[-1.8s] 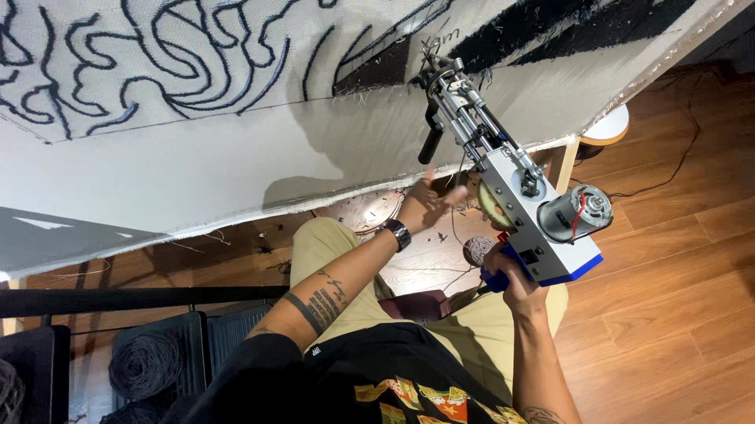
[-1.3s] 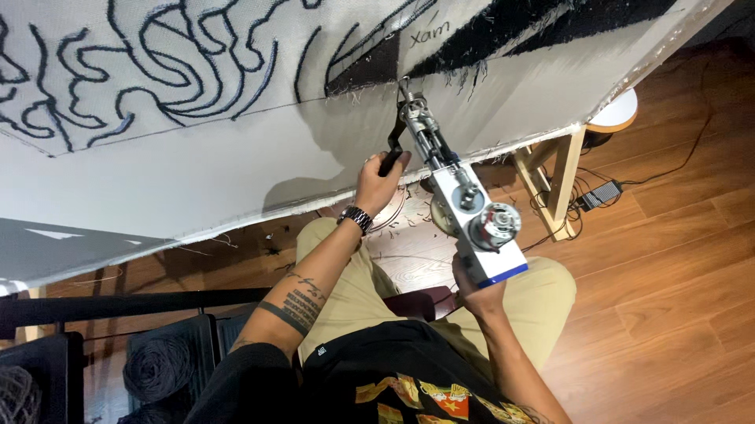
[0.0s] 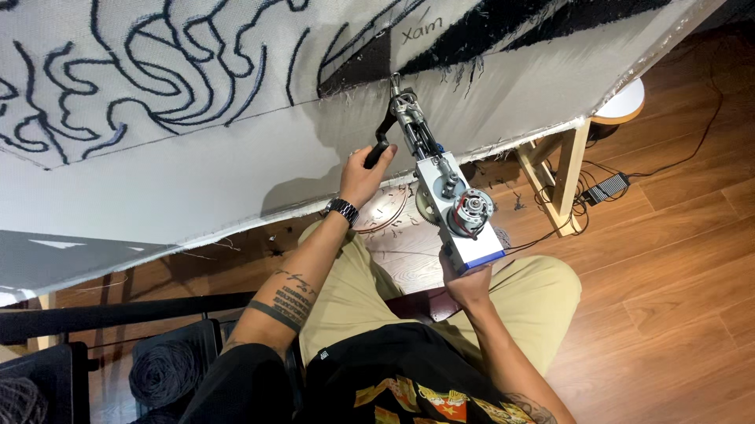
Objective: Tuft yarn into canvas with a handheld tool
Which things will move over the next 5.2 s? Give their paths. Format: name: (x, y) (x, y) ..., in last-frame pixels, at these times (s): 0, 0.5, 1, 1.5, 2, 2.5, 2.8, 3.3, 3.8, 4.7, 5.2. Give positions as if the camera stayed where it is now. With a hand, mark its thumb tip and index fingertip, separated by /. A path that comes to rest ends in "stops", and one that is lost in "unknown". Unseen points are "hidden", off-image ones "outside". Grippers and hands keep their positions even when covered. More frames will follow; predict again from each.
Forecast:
white and blue tufting gun: (446, 191) (431, 160) (425, 150) (426, 142) (429, 130) (431, 125) (450, 143) (499, 173) (515, 181) (519, 190) (525, 187)
left hand: (393, 148)/(381, 170) (375, 119)/(357, 142) (371, 108)/(352, 130) (368, 102)/(349, 122) (365, 89)/(348, 112) (366, 81)/(348, 103) (377, 97)/(361, 116) (429, 130)/(425, 106) (406, 45)/(404, 40) (478, 193)/(469, 202) (480, 186)/(480, 204)
right hand: (437, 254)/(449, 237) (428, 222)/(432, 216) (423, 216)/(429, 208) (421, 208)/(430, 197) (424, 204)/(432, 195) (426, 202)/(432, 196) (435, 214)/(443, 208) (474, 244)/(481, 265) (496, 253)/(498, 257) (493, 258)/(494, 273) (498, 259)/(499, 280)

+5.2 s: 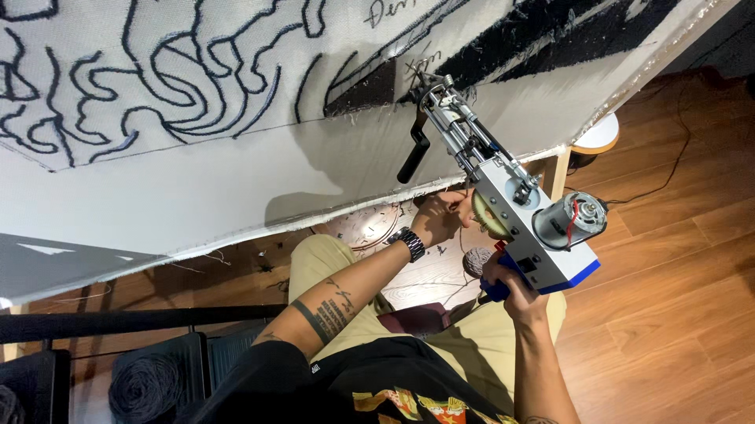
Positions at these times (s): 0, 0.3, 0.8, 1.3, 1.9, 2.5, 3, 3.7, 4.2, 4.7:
white and blue tufting gun: (514, 198) (513, 198) (510, 195) (494, 204) (448, 210) (444, 206) (443, 203) (423, 177) (422, 167) (423, 158)
left hand: (472, 200)/(471, 218) (474, 204)/(467, 229) (470, 207)/(471, 212) (416, 185)/(407, 172) (389, 174)/(386, 181) (386, 172)/(382, 180) (384, 168)/(380, 174) (361, 136)/(345, 136) (358, 129)/(342, 129) (356, 120)/(338, 121)
right hand: (490, 265)/(491, 285) (488, 266)/(489, 284) (484, 263)/(487, 282) (472, 270)/(474, 288) (438, 265)/(451, 256) (439, 267)/(448, 258) (434, 263)/(445, 252) (416, 238)/(421, 230) (416, 225)/(421, 218) (412, 227)/(422, 219)

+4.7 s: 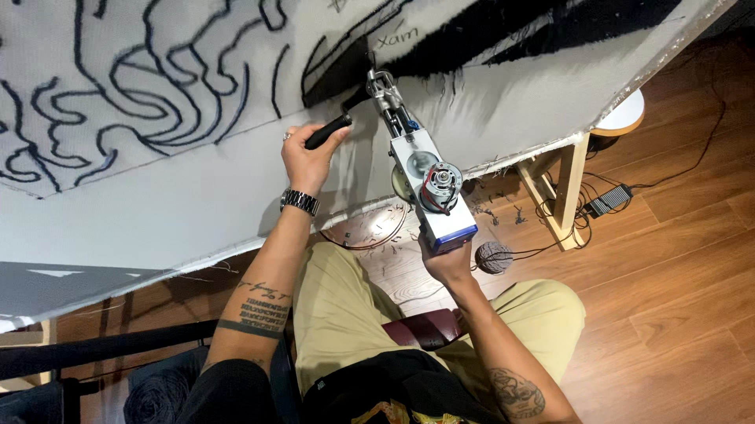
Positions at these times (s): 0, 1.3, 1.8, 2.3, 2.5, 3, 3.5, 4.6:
white and blue tufting gun: (421, 165) (432, 159) (490, 202) (510, 212) (516, 211) (519, 209) (517, 211) (466, 218)
left hand: (347, 130)/(330, 131) (346, 118)/(329, 117) (370, 84)/(384, 93) (412, 88)/(406, 87) (403, 143)/(407, 149) (478, 192)/(482, 207) (476, 208)/(480, 206) (394, 179)/(401, 184)
right hand: (413, 237)/(424, 228) (420, 231)/(431, 226) (475, 270)/(480, 291) (487, 281)/(490, 300) (490, 279)/(494, 293) (492, 286)/(496, 303) (488, 288)/(492, 302) (459, 289)/(460, 290)

